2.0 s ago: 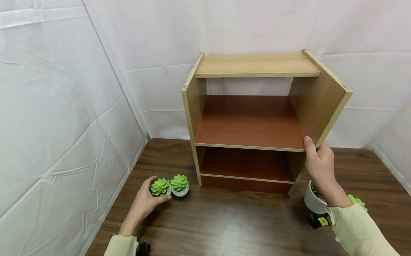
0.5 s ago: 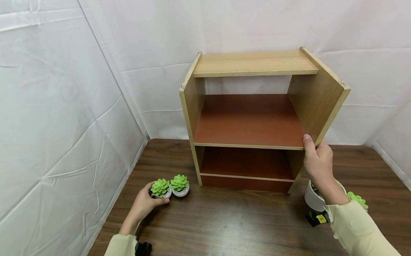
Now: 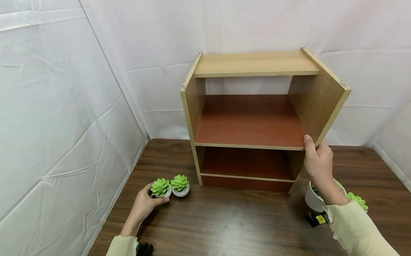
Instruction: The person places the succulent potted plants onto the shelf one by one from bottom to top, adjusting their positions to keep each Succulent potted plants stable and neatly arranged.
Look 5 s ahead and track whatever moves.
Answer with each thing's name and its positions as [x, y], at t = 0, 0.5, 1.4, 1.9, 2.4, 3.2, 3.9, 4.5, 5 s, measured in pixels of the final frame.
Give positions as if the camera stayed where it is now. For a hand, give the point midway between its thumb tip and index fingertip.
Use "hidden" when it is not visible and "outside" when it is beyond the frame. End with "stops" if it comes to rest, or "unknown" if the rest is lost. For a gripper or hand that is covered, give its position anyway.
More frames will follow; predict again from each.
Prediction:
small green succulent in white pot: [161, 189] [156, 182] [159, 175] [162, 174] [165, 174] [171, 176] [177, 176] [182, 177] [187, 178]
left hand: [166, 188] [163, 181] [166, 176] [168, 175] [171, 176] [177, 177] [182, 178] [188, 179] [192, 180]

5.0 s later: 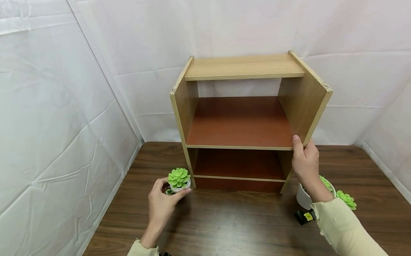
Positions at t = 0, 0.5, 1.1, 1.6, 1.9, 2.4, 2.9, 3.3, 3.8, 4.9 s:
small green succulent in white pot: [180, 180] [183, 181] [187, 181] [189, 179] [190, 179] [193, 178] [197, 176] [200, 175] [201, 175] [205, 173]
left hand: [185, 182] [188, 183] [193, 183] [194, 180] [196, 180] [198, 179] [202, 177] [204, 176] [206, 175] [209, 173]

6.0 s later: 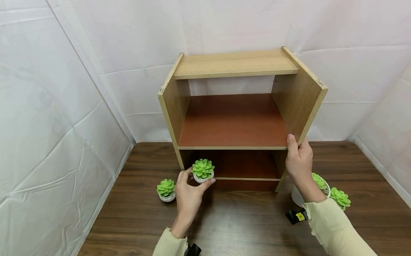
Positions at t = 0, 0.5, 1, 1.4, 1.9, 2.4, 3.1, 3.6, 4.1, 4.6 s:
small green succulent in white pot: [203, 171] [203, 169] [204, 169] [204, 167] [206, 166] stops
left hand: [206, 171] [206, 169] [207, 169] [208, 168] [210, 167] [212, 167] stops

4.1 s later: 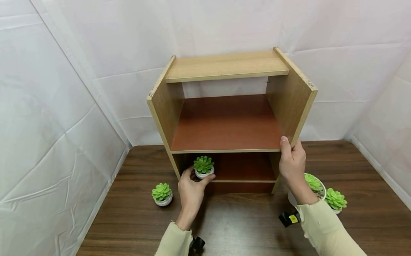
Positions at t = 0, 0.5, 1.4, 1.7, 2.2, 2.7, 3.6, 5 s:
left hand: [207, 168] [208, 168] [206, 167] [205, 167] [204, 169] [202, 171] [196, 175] [188, 176]

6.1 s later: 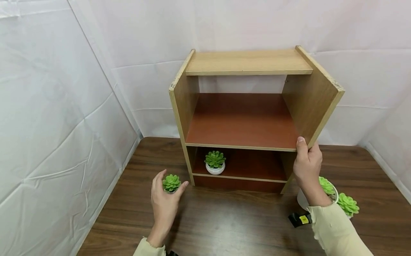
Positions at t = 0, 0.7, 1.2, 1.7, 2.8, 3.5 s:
left hand: [180, 174] [175, 177] [174, 178] [173, 179] [174, 181] [175, 185]

